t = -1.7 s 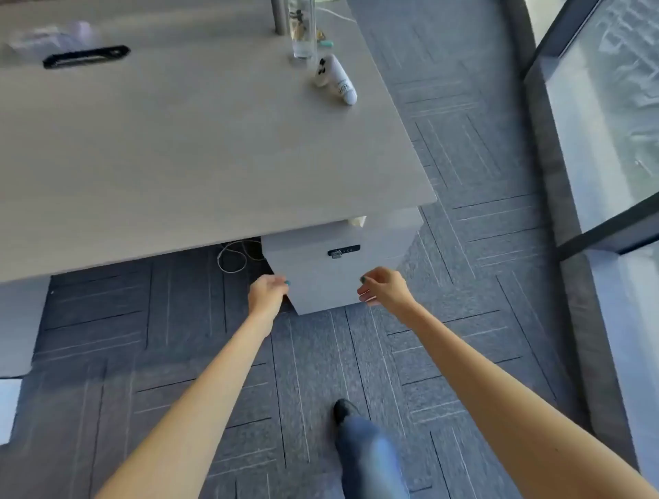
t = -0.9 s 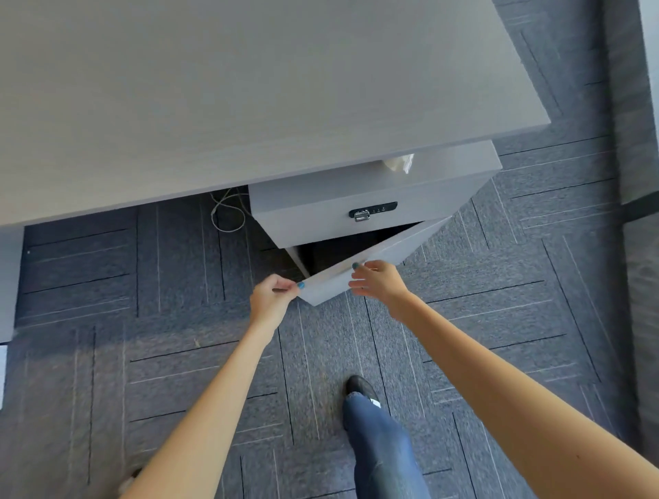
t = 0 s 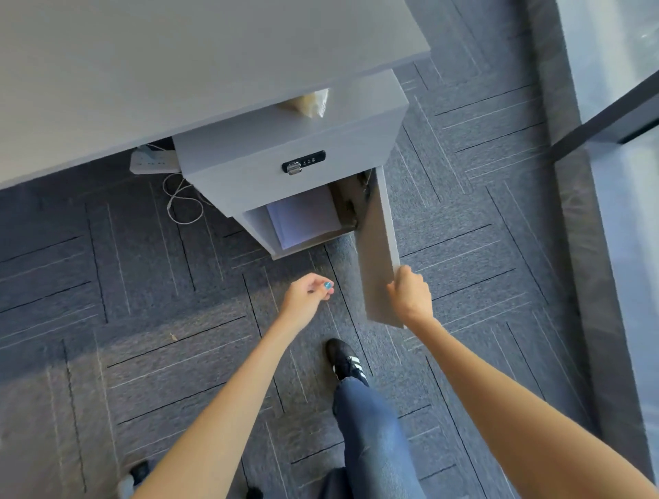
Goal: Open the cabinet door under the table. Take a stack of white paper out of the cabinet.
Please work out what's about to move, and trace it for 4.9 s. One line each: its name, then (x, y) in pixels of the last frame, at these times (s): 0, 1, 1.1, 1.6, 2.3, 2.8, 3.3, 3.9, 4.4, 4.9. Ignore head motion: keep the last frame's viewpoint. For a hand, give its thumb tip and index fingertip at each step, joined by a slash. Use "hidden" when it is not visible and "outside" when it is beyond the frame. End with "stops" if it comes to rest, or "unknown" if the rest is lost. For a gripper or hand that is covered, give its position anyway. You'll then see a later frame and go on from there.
grey cabinet door: (379, 250) (405, 254) stops
stack of white paper: (304, 216) (304, 216) (304, 216) (304, 216) (304, 210) (303, 208) (303, 208) (307, 229) (315, 317) outside
left hand: (326, 285)/(331, 286) (324, 250)/(330, 249) (319, 244)/(325, 243) (296, 229)/(294, 223) (305, 231)/(275, 230) (298, 221)/(288, 225) (288, 223)/(282, 220) (291, 243)/(284, 238) (287, 338)/(279, 318) (149, 444)/(141, 382)
right hand: (401, 283)/(402, 285) (349, 254)/(338, 241) (344, 247)/(332, 235) (332, 224)/(334, 216) (324, 222)/(340, 213) (327, 222)/(336, 210) (320, 226)/(333, 220) (331, 237)/(336, 229) (361, 335)/(357, 323) (334, 427)/(325, 399)

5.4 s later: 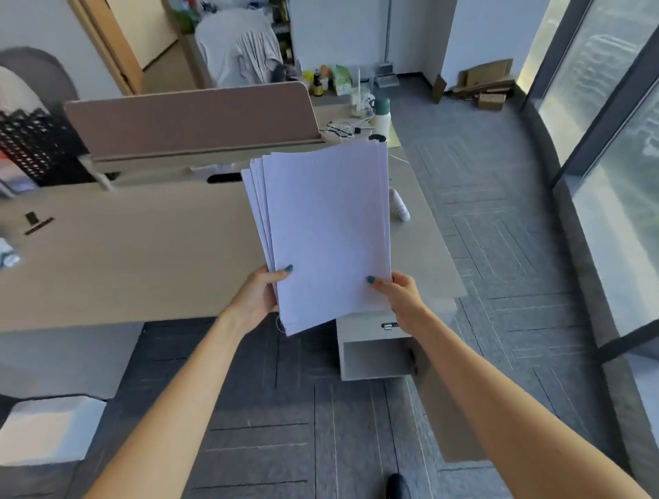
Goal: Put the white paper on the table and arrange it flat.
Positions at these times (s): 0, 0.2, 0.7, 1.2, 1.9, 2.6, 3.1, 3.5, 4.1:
stack of white paper: (323, 235) (299, 197) (276, 171) (283, 166) (280, 172) (281, 169) (276, 170) (280, 192) (288, 211)
left hand: (296, 272)/(302, 261) (282, 219)/(288, 216) (265, 194)/(259, 179) (265, 190)/(261, 176) (263, 171)/(266, 158) (243, 131)/(251, 147) (260, 161)/(266, 156) (269, 174)/(271, 173) (273, 191)/(263, 197)
right hand: (369, 282)/(367, 279) (347, 242)/(348, 241) (320, 211)/(320, 207) (306, 184)/(304, 177) (300, 184)/(298, 170) (298, 177)/(296, 167) (294, 165)/(292, 159) (294, 181)/(294, 180) (306, 192)/(313, 190)

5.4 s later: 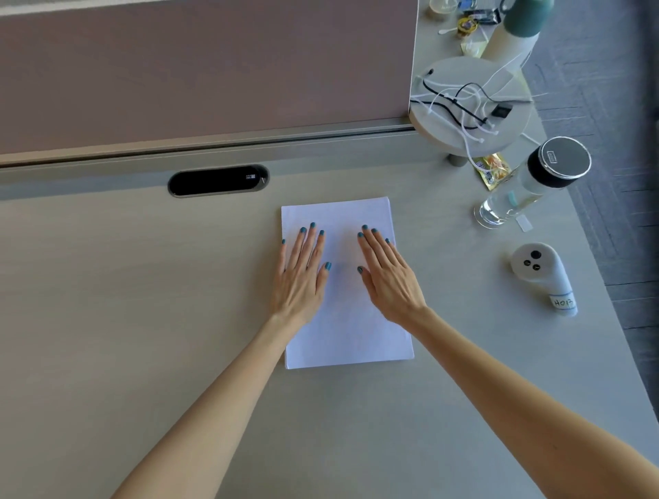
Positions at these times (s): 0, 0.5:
left hand: (321, 262)/(317, 234) (330, 319)/(325, 291)
right hand: (364, 265)/(366, 236) (367, 324)/(367, 289)

